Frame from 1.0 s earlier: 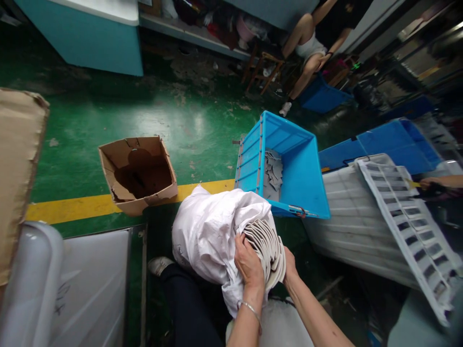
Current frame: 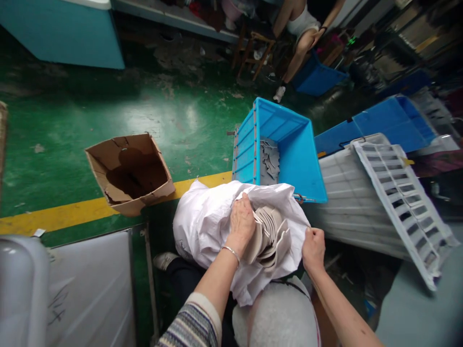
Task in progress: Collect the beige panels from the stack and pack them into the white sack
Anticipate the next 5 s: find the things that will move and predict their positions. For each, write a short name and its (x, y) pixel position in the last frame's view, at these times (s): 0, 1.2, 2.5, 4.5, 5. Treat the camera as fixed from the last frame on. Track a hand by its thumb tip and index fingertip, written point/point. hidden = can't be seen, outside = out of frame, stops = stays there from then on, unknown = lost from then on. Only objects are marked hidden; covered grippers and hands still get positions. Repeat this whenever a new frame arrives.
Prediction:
white woven sack: (221, 234) (219, 244) (213, 251) hidden hidden
stack of beige panels: (268, 237) (255, 231) (249, 225) hidden hidden
left hand: (244, 210)/(244, 195) (213, 258)/(217, 263) (148, 205)/(149, 218) unknown
right hand: (303, 227)/(305, 229) (262, 224)/(267, 219) (261, 219)/(265, 214) unknown

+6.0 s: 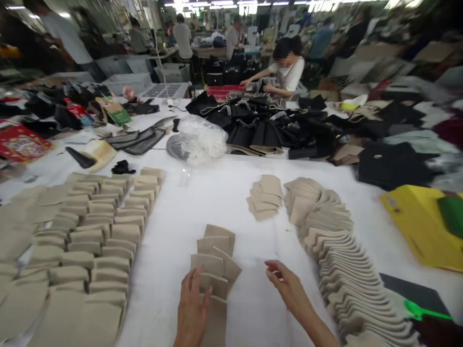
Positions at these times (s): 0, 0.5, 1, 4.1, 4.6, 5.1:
stack of beige panels: (265, 197) (265, 197) (267, 198) outside outside outside
left hand: (207, 285)/(204, 268) (254, 206)/(252, 208) (261, 211)/(258, 216) outside outside outside
right hand: (268, 269)/(266, 265) (280, 198)/(281, 194) (270, 183)/(270, 178) outside outside outside

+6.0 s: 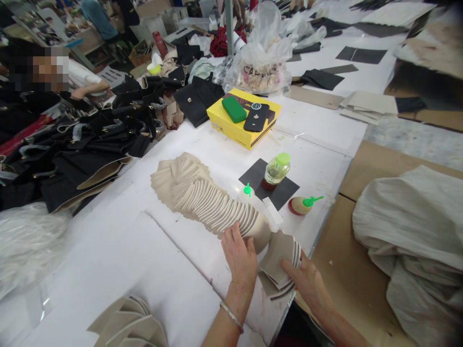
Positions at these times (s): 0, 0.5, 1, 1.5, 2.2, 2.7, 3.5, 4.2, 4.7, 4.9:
stack of beige panels: (282, 264) (282, 263) (281, 261) (274, 246) (270, 252) stops
left hand: (246, 238)/(240, 224) (254, 245)/(249, 231) (259, 250)/(257, 235) (264, 268)/(269, 245) (230, 231)/(222, 216) (231, 231)/(223, 216) (233, 234)/(229, 221) (235, 236)/(230, 223) (234, 235)/(231, 222) (232, 233)/(229, 220)

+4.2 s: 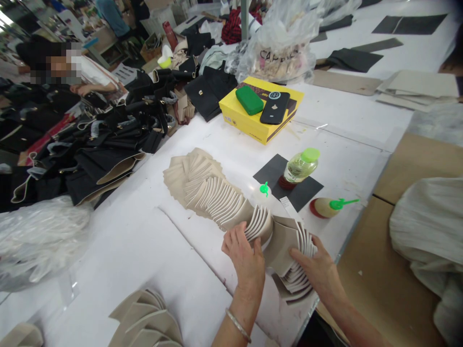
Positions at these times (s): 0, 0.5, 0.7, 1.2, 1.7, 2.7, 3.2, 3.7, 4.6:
stack of beige panels: (291, 256) (291, 256) (291, 256) (290, 255) (290, 255) (281, 252) (280, 251) (323, 311) hidden
left hand: (252, 238)/(246, 224) (250, 238)/(247, 223) (248, 236)/(244, 221) (247, 235)/(244, 220) (246, 233)/(243, 219) (265, 246)/(252, 223) (260, 217)/(258, 213) (306, 268)/(284, 238) unknown
right hand: (293, 245)/(302, 233) (293, 244)/(302, 234) (292, 244)/(302, 234) (292, 243)/(302, 235) (292, 242)/(302, 235) (289, 243)/(295, 230) (294, 246)/(292, 230) (354, 308)/(333, 274) unknown

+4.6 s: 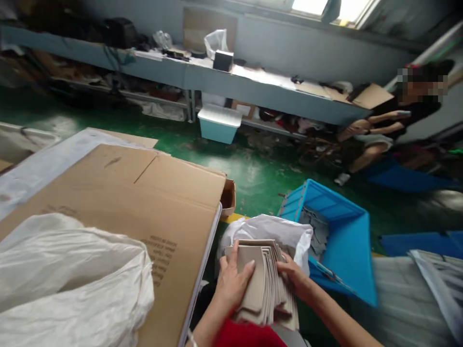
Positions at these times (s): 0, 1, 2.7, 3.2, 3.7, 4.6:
white woven sack: (268, 234) (280, 259) (239, 247) hidden hidden hidden
stack of beige panels: (262, 281) (267, 261) hidden hidden hidden hidden
left hand: (250, 263)/(234, 245) (239, 244)/(233, 236) unknown
right hand: (272, 267)/(264, 254) (283, 256)/(285, 255) unknown

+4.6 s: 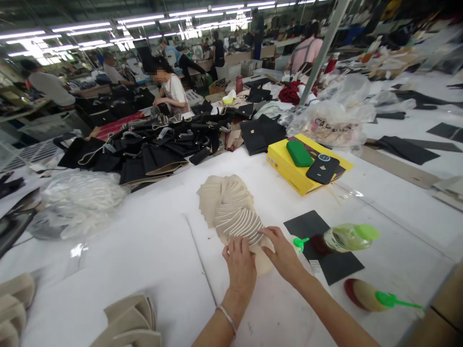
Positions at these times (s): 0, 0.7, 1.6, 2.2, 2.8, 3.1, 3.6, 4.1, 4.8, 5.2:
left hand: (248, 254)/(248, 240) (247, 253)/(247, 235) (247, 249)/(249, 236) (246, 250)/(245, 228) (247, 254)/(248, 235) (248, 253)/(247, 234) (247, 252)/(248, 234) (248, 253)/(246, 232) (247, 251)/(241, 226) (246, 251)/(240, 225)
right hand: (267, 247)/(258, 232) (265, 243)/(256, 234) (267, 243)/(257, 235) (266, 243)/(255, 233) (265, 243)/(257, 233) (265, 242)/(257, 234) (265, 243)/(253, 229) (265, 243)/(248, 224) stops

